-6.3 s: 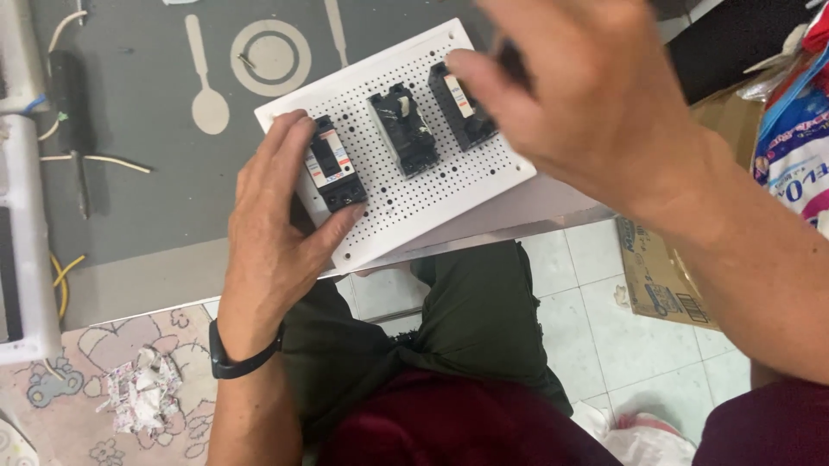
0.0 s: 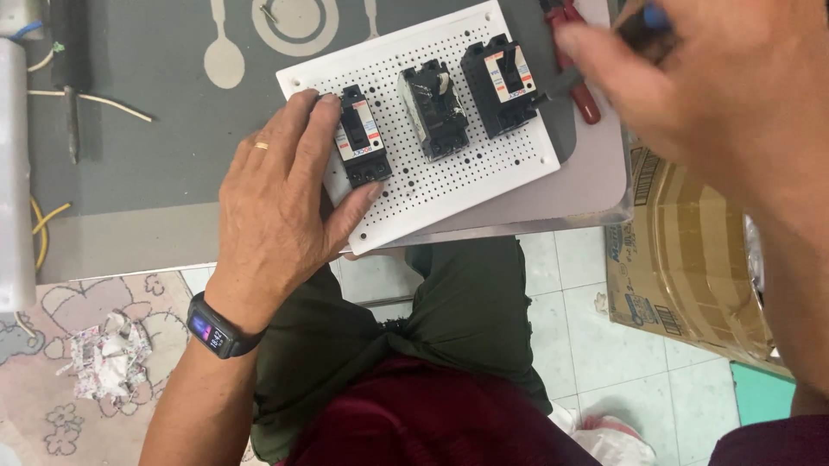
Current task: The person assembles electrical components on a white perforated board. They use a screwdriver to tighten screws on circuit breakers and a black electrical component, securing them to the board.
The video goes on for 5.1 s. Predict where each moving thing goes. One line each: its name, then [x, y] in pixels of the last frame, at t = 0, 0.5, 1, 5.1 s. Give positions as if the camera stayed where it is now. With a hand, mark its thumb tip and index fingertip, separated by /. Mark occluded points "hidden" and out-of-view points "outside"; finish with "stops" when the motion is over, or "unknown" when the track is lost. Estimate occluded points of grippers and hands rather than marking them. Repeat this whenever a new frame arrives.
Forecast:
black screwdriver with blue band: [622, 39] [614, 55] [625, 32] [631, 220]
white perforated board with circuit breakers: [418, 126] [422, 125] [421, 124] [434, 135]
left hand: [379, 182]/[332, 104] [378, 185]/[317, 98] [375, 188]/[313, 99] [372, 105]/[311, 75]
right hand: [565, 30]/[619, 12] [611, 70]/[590, 53] [569, 38]/[639, 30] [686, 257]/[644, 179]

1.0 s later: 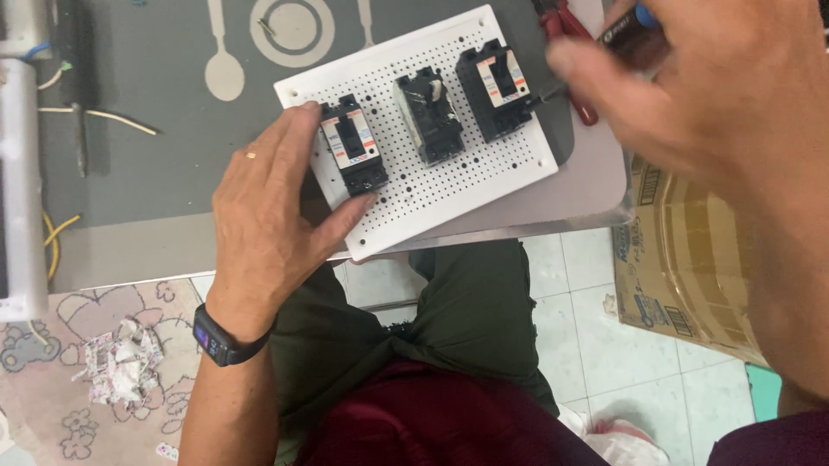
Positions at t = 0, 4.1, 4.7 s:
black screwdriver with blue band: [614, 36] [626, 222] [453, 161]
white perforated board with circuit breakers: [416, 131] [429, 141] [408, 133]
left hand: [373, 194]/[309, 109] [367, 113]/[308, 86] [373, 214]/[311, 104]
right hand: [559, 43]/[627, 34] [680, 257]/[639, 181] [418, 132]/[421, 84]

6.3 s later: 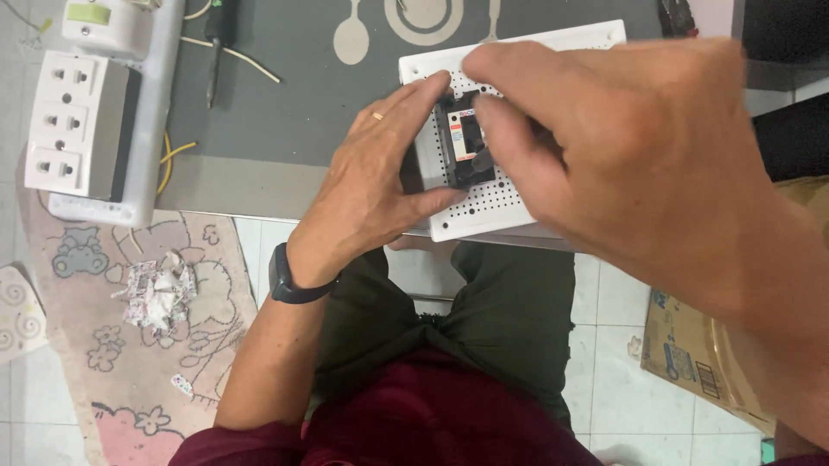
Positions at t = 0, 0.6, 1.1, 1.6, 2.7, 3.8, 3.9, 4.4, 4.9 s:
black screwdriver with blue band: [538, 137] [516, 156] hidden hidden hidden [560, 150] [588, 142] [562, 155] [553, 150]
left hand: [462, 200]/[440, 79] [460, 193]/[449, 102] [460, 194]/[447, 98] [460, 195]/[441, 86] stops
right hand: [498, 76]/[480, 76] [512, 152]/[397, 110] [471, 132]/[415, 109] [479, 133]/[415, 121] [480, 117]/[441, 105] [494, 95]/[519, 84] [526, 79]/[556, 73] [526, 103]/[535, 121] [512, 104]/[534, 113]

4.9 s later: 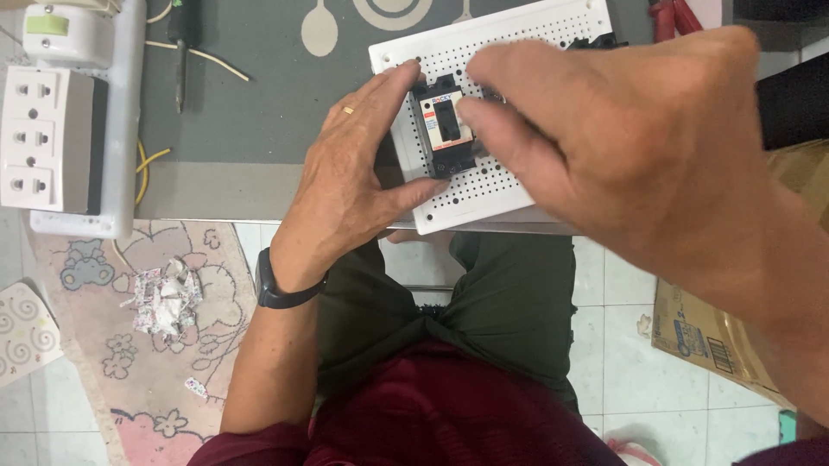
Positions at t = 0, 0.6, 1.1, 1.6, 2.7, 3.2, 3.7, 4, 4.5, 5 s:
black screwdriver with blue band: [525, 127] [512, 121] [498, 131] [520, 118] [504, 124] [506, 121] hidden hidden hidden hidden
right hand: [479, 81]/[502, 90] [445, 107]/[474, 90] [465, 152]/[431, 96] [539, 128]/[442, 95] [498, 116]/[422, 61] [466, 113]/[433, 52] [463, 112]/[441, 64] [477, 129]/[434, 60] [477, 111]/[463, 87] [499, 128]/[443, 103]

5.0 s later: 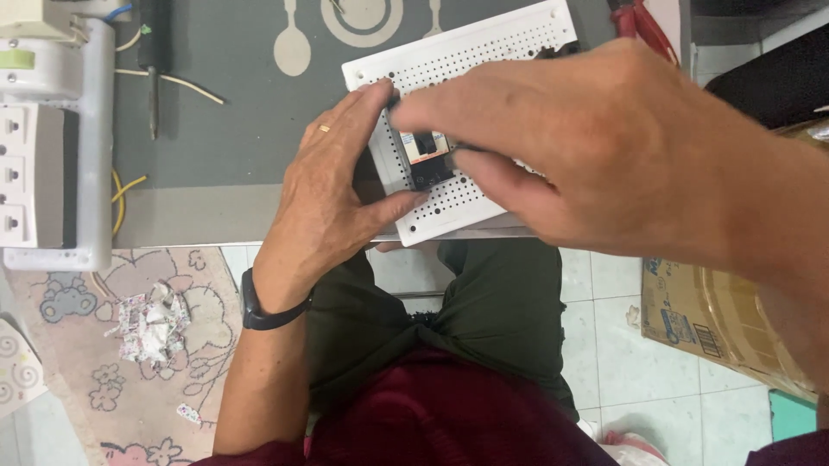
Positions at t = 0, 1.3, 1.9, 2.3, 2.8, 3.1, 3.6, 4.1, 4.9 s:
black screwdriver with blue band: hidden hidden [807, 78] [739, 142] [785, 136] [745, 130] outside [814, 198] [739, 148]
white perforated board with circuit breakers: [477, 124] [477, 116] [486, 108] [484, 106] [496, 100] [497, 100] [492, 103] [503, 97] [505, 100]
left hand: [425, 196]/[385, 89] [424, 194]/[390, 85] [421, 205]/[393, 92] [414, 198]/[385, 89] [425, 198]/[401, 100] [422, 195]/[401, 102] [432, 197]/[398, 104] [443, 200]/[410, 103] [441, 198]/[408, 96]
right hand: [471, 141]/[413, 121] [481, 116]/[394, 93] [735, 63]/outside [710, 130]/[739, 62] [723, 109]/[749, 62] [709, 89]/[721, 71] [815, 128]/outside [798, 168]/[819, 134] [722, 98]/[727, 92]

